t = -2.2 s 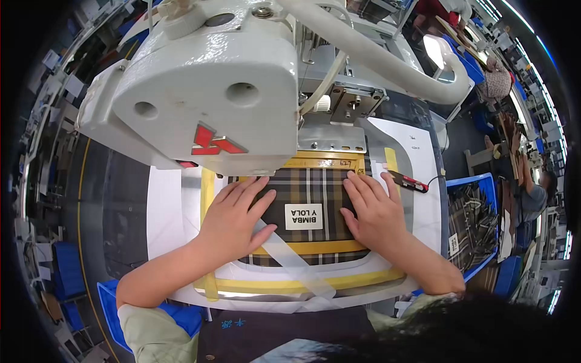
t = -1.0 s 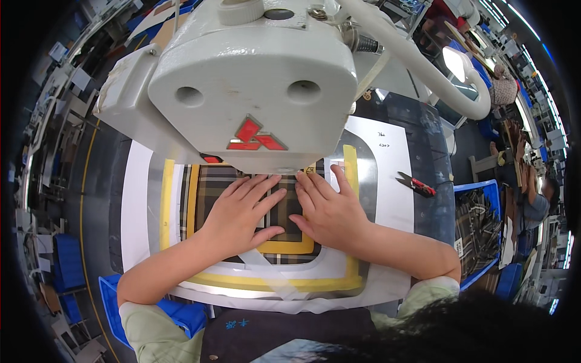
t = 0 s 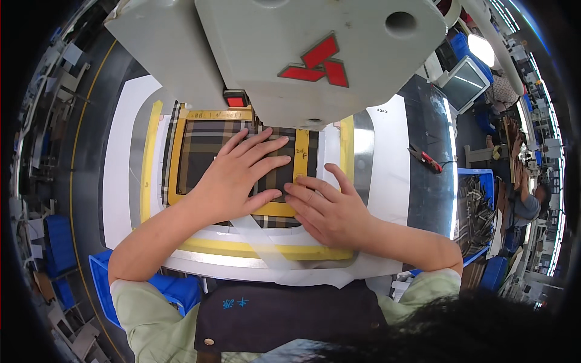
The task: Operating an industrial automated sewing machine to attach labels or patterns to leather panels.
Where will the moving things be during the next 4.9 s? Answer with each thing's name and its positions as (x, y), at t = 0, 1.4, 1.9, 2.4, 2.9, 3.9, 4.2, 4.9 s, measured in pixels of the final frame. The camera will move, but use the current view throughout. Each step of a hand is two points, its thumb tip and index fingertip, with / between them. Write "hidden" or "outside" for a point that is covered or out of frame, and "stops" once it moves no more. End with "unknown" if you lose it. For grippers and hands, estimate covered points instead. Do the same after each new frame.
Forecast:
plaid fabric panel with sewn label: (241, 168) (241, 155) (243, 142) (253, 141) (240, 137) (306, 126) (308, 124) (304, 127)
translucent white strip: (265, 245) (261, 219) (273, 213) (269, 210) (246, 198) (301, 241) (307, 235) (295, 266)
translucent white strip: hidden (327, 260) (327, 260) (327, 260) (327, 260) (309, 242) (308, 239) (300, 232)
left hand: (276, 191)/(284, 159) (273, 212)/(279, 179) (277, 184)/(279, 150) (273, 180)/(269, 140) (308, 254)/(324, 239) (277, 251)/(290, 234) (275, 241)/(286, 233) (233, 175)/(228, 152)
right hand: (304, 216)/(290, 197) (304, 199)/(293, 180) (306, 166)/(307, 154) (311, 150)/(313, 144) (317, 144)/(319, 138) (374, 174)/(376, 142) (379, 155)/(381, 147) (348, 248)/(365, 256)

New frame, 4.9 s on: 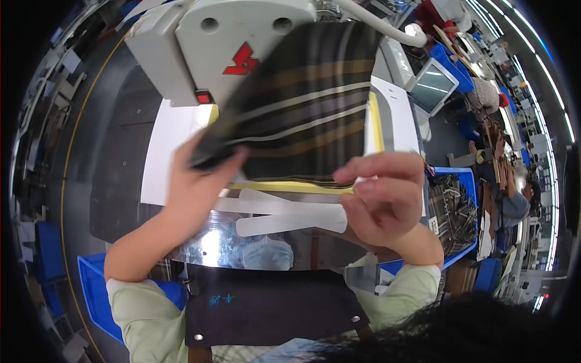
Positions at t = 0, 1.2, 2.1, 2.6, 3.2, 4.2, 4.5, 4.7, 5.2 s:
plaid fabric panel with sewn label: (295, 113) hidden hidden hidden hidden hidden (143, 313) stops
plain plaid fabric panel: hidden hidden hidden hidden hidden (126, 257) (150, 258) stops
translucent white strip: (290, 207) (279, 212) (273, 146) (287, 141) (303, 138) hidden hidden hidden hidden
left hand: (241, 155)/(237, 140) (181, 210)/(186, 186) (278, 190)/(279, 163) (273, 184)/(275, 148) (268, 186)/(273, 147) (61, 222)/(63, 199) (168, 248)/(159, 248) (172, 245)/(165, 246) (172, 244)/(168, 246)
right hand: (330, 196)/(340, 189) (301, 218)/(292, 214) (279, 143)/(290, 141) (289, 141)/(304, 137) (328, 145)/(345, 143) (336, 151)/(337, 148) (322, 158)/(322, 155) (325, 157)/(324, 155) (322, 161)/(322, 157)

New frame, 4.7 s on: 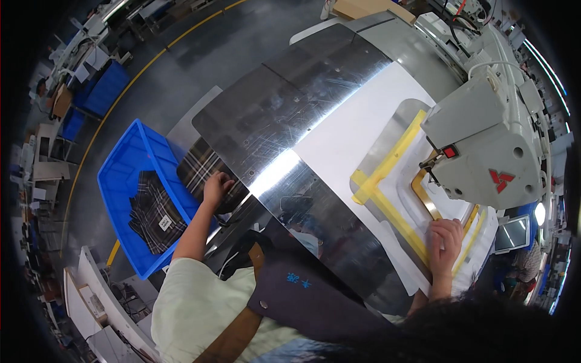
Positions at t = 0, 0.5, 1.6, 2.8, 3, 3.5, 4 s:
plain plaid fabric panel: (207, 174) (206, 175) (176, 152) (317, 151) (331, 154) (342, 154) (374, 175)
left hand: (234, 183)/(227, 179) (235, 183)/(230, 181) (151, 148)/(156, 151) (365, 113)/(368, 98) (374, 120)/(375, 116) (386, 121)/(392, 110) (362, 119)/(375, 102)
right hand: (434, 232)/(435, 230) (430, 233)/(433, 230) (405, 259)/(410, 243) (383, 209)/(378, 188) (371, 191)/(364, 169) (371, 200)/(368, 180) (402, 228)/(405, 211)

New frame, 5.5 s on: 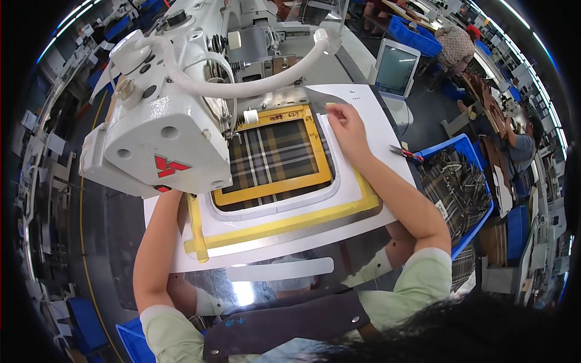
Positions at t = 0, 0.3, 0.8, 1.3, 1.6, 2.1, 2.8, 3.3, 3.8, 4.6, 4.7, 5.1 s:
small plaid pocket piece with label: hidden hidden hidden (445, 206) (445, 206) (438, 201) (460, 175) (369, 170) (272, 160) (261, 166) (266, 166) (271, 162)
left hand: (183, 173)/(180, 165) (234, 245)/(231, 226) (245, 245)/(240, 220) (242, 242)/(237, 222) (230, 240)/(229, 222) (220, 235)/(222, 220) (219, 230)/(222, 216) (227, 233)/(227, 222) (195, 186)/(193, 175) (210, 170)/(209, 148) (211, 170)/(209, 145) (214, 173)/(217, 157)
right hand: (328, 117)/(326, 111) (328, 207)/(326, 197) (322, 212)/(321, 198) (327, 215)/(325, 203) (316, 215)/(319, 204) (440, 186)/(443, 181) (468, 173)/(469, 169) (384, 136)/(377, 132) (260, 135)/(261, 130) (241, 138)/(243, 136) (241, 140)/(244, 136) (243, 187)/(240, 181)

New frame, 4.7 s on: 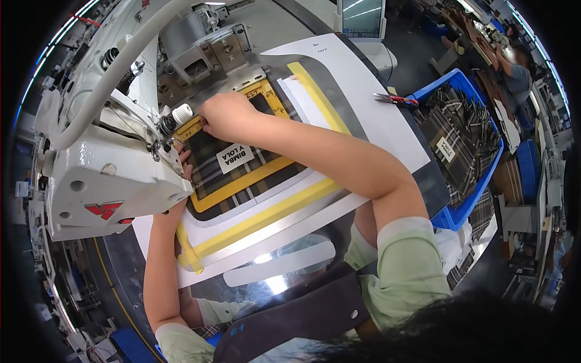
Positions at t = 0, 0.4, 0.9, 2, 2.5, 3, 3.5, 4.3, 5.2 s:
plain plaid fabric panel: (245, 189) (245, 189) (245, 189) (225, 166) (224, 162) (211, 173) (209, 181) (213, 174) (219, 175)
small plaid pocket piece with label: (231, 150) (231, 145) (215, 151) (221, 152) (221, 149) (204, 158) (206, 163) (202, 157) (208, 158)
left hand: (185, 170)/(175, 146) (189, 173)/(188, 155) (196, 181)/(193, 164) (197, 177)/(199, 156) (192, 174)/(196, 154) unknown
right hand: (207, 129)/(209, 125) (217, 179)/(213, 173) (227, 205)/(212, 192) (231, 196)/(221, 187) (230, 192)/(226, 183) (225, 197)/(215, 189) (207, 173)/(198, 158) (274, 149)/(266, 120) (281, 140)/(269, 121)

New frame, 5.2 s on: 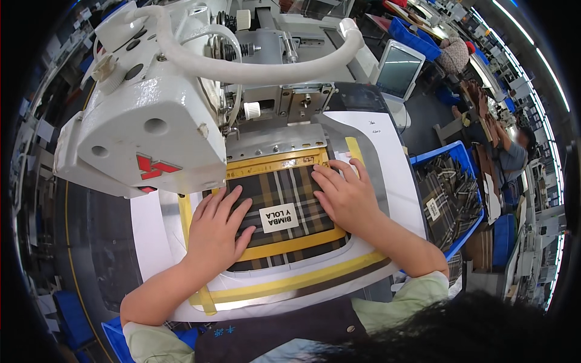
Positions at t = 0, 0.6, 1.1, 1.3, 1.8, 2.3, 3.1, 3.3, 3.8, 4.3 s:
plain plaid fabric panel: (280, 220) (278, 218) (277, 216) (273, 215) (257, 216) (234, 220) (229, 226) (229, 226) (227, 231) (224, 234)
small plaid pocket piece with label: (277, 205) (279, 207) (275, 205) (272, 204) (255, 206) (232, 211) (224, 216) (225, 217) (223, 221) (219, 226)
left hand: (247, 229)/(248, 201) (254, 228)/(249, 202) (247, 226)/(245, 199) (244, 225)/(239, 199) (248, 222)/(240, 193) (263, 221)/(254, 192) (256, 228)/(257, 203) (254, 232)/(263, 212) (255, 244)/(262, 227) (256, 269)/(258, 245)
right hand: (321, 193)/(317, 175) (324, 192)/(319, 174) (319, 192)/(315, 174) (316, 193)/(312, 174) (301, 196)/(299, 180) (280, 203)/(277, 185) (285, 244)/(274, 234) (284, 248)/(273, 238) (282, 254)/(270, 243) unknown

